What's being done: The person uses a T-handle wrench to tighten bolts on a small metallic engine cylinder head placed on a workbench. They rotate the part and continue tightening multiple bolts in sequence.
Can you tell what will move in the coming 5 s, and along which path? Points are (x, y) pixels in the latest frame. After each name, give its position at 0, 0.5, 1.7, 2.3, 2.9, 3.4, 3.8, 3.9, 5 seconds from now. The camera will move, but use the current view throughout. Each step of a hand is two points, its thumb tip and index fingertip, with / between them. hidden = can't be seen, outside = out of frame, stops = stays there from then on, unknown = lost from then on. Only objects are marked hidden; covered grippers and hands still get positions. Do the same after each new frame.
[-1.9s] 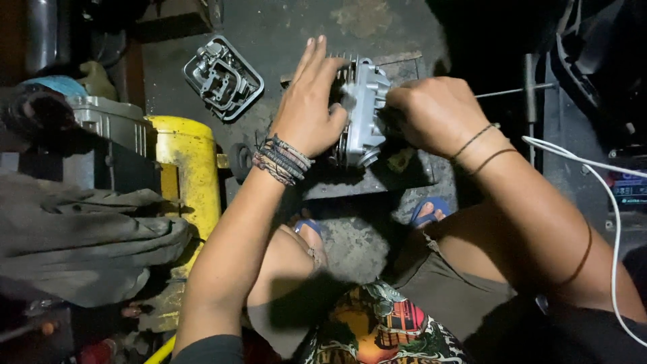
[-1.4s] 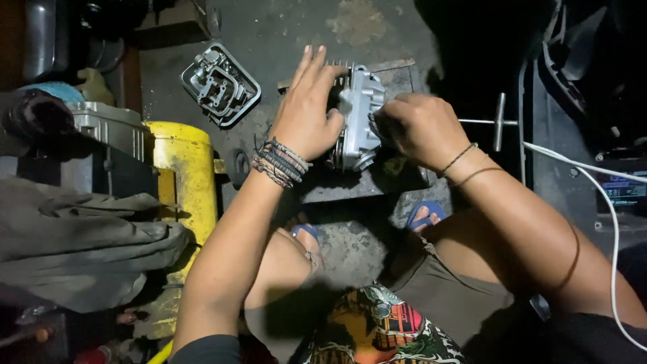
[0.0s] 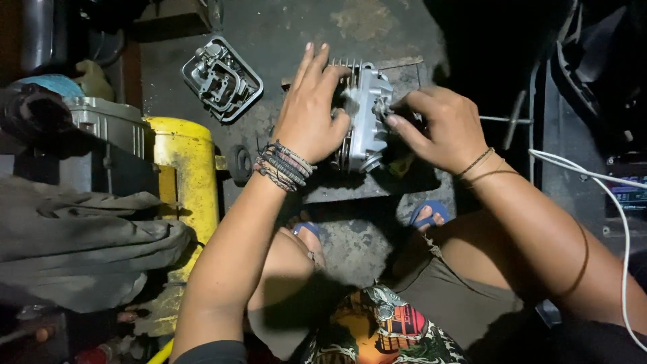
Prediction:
T-handle wrench: (486, 118) (482, 108) (483, 120) (482, 125) (482, 120) (479, 131) (487, 136) stops
right hand: (390, 119)/(406, 110) (396, 120)/(407, 112) (400, 133)/(396, 116) (400, 129)/(393, 118) (403, 127)/(395, 116) (402, 128)/(394, 111) (404, 127)/(398, 112) (405, 126)/(400, 112) (402, 128)/(394, 111)

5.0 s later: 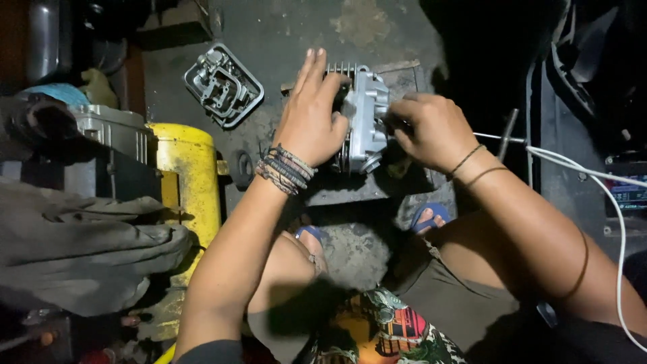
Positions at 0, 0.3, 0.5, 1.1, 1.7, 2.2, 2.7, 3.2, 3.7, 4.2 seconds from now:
T-handle wrench: (482, 135) (477, 138) (476, 136) (502, 142) (497, 132) (501, 136) (494, 132) (488, 138) (486, 130) (479, 130)
left hand: (334, 113)/(347, 85) (336, 113)/(348, 87) (335, 114)/(347, 86) (334, 115)/(345, 86) (339, 109)/(349, 84) (368, 123)/(362, 121) (364, 117)/(363, 110) (369, 117)/(363, 115) (366, 111)/(357, 99) (348, 108)/(346, 73)
right hand: (400, 132)/(392, 115) (395, 129)/(387, 120) (395, 127)/(390, 119) (396, 116)/(393, 108) (393, 121)/(384, 104) (397, 113)/(401, 105) (390, 130)/(387, 120) (386, 121)/(390, 116) (392, 122)/(395, 116) (395, 127)/(402, 124)

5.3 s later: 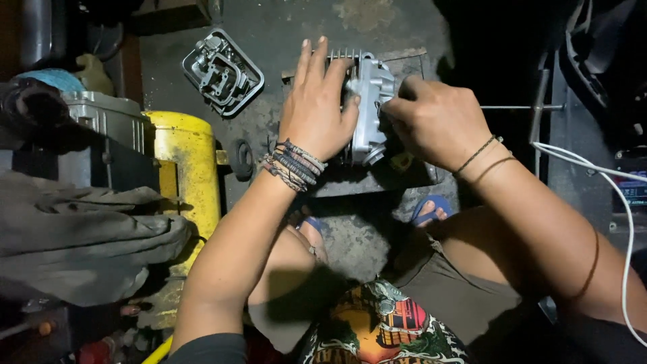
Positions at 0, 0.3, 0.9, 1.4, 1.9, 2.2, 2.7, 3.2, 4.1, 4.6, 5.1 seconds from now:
T-handle wrench: (491, 107) (489, 103) (488, 105) (493, 116) (487, 109) (491, 121) (489, 97) (489, 108) (492, 102) (485, 112) (487, 106)
left hand: (353, 96)/(349, 64) (354, 95)/(349, 63) (362, 106)/(382, 99) (377, 125)/(384, 111) (373, 126)/(385, 103) (364, 103)/(362, 65) (351, 104)/(359, 68) (349, 109)/(359, 69) stops
right hand: (395, 118)/(391, 109) (391, 105)/(396, 83) (397, 107)/(406, 97) (404, 107)/(413, 102) (403, 114)/(399, 101) (400, 123)/(401, 101) (400, 106)/(401, 107) (398, 117)/(393, 107) (407, 118)/(391, 108) (398, 109)/(399, 104) (399, 121)/(398, 108)

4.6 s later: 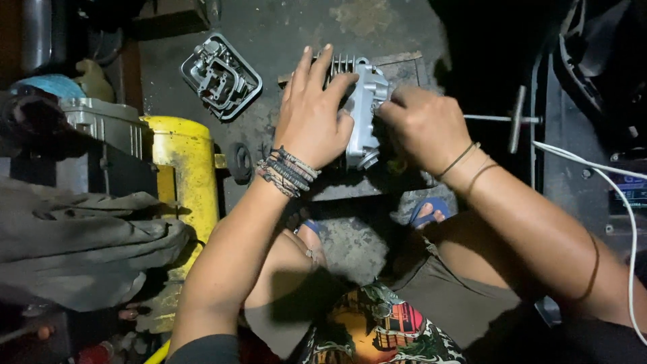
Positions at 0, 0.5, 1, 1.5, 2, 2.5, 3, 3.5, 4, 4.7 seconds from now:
T-handle wrench: (477, 117) (480, 111) (488, 124) (501, 97) (489, 107) (474, 109) (485, 113) (499, 118) (490, 126) (486, 123)
right hand: (391, 114)/(392, 109) (393, 127)/(392, 113) (389, 121)/(395, 111) (415, 119)/(408, 115) (407, 130)/(398, 110) (391, 120)/(382, 110) (399, 124)/(399, 118) (412, 126)/(411, 118) (402, 130)/(391, 121) (397, 121)/(395, 121)

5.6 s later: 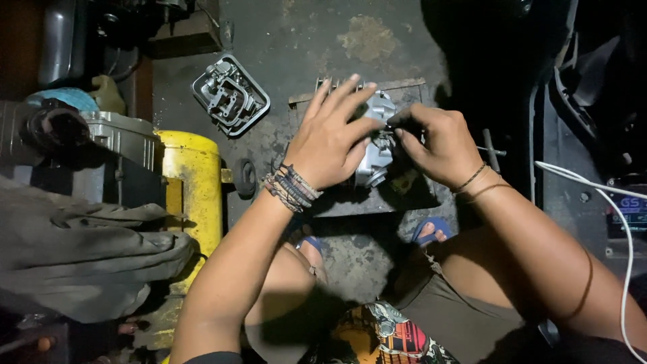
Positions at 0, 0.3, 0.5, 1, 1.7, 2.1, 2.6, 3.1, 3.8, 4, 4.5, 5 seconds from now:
T-handle wrench: (482, 149) (488, 143) (484, 141) (482, 137) (493, 135) (484, 132) (484, 140) (499, 142) (487, 154) (504, 148) (508, 131) (479, 148)
left hand: (365, 139)/(376, 127) (372, 146)/(375, 137) (371, 148)/(374, 138) (366, 131)/(375, 116) (363, 130)/(366, 110) stops
right hand: (402, 128)/(400, 128) (404, 130)/(401, 128) (406, 146)/(402, 134) (392, 152)/(397, 130) (408, 145)/(407, 128) (400, 140)/(392, 135) (401, 153)/(398, 134) (418, 134)/(421, 140) (398, 152)/(393, 138) (413, 140)/(409, 134) (433, 142)/(428, 142) (400, 142)/(395, 139)

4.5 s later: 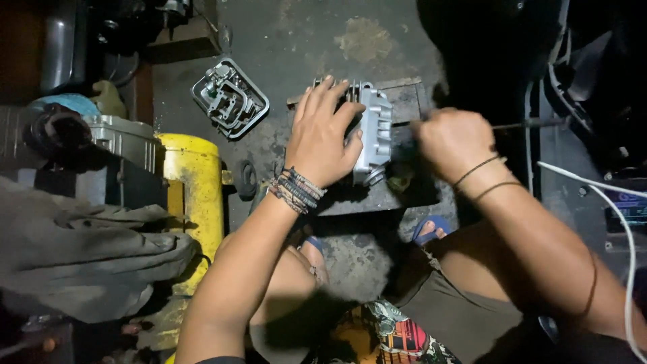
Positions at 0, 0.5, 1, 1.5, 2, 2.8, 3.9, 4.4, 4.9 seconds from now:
T-handle wrench: (503, 126) (475, 144) (499, 138) (491, 132) (489, 137) (499, 128) (474, 138) (486, 137) (500, 120)
right hand: (430, 140)/(425, 140) (397, 140)/(392, 137) (416, 138)/(416, 123) (410, 153)/(406, 145) (411, 152)/(407, 133) (421, 138)/(416, 121) (399, 128)/(396, 130) (404, 134)/(405, 125) (427, 124)/(425, 123)

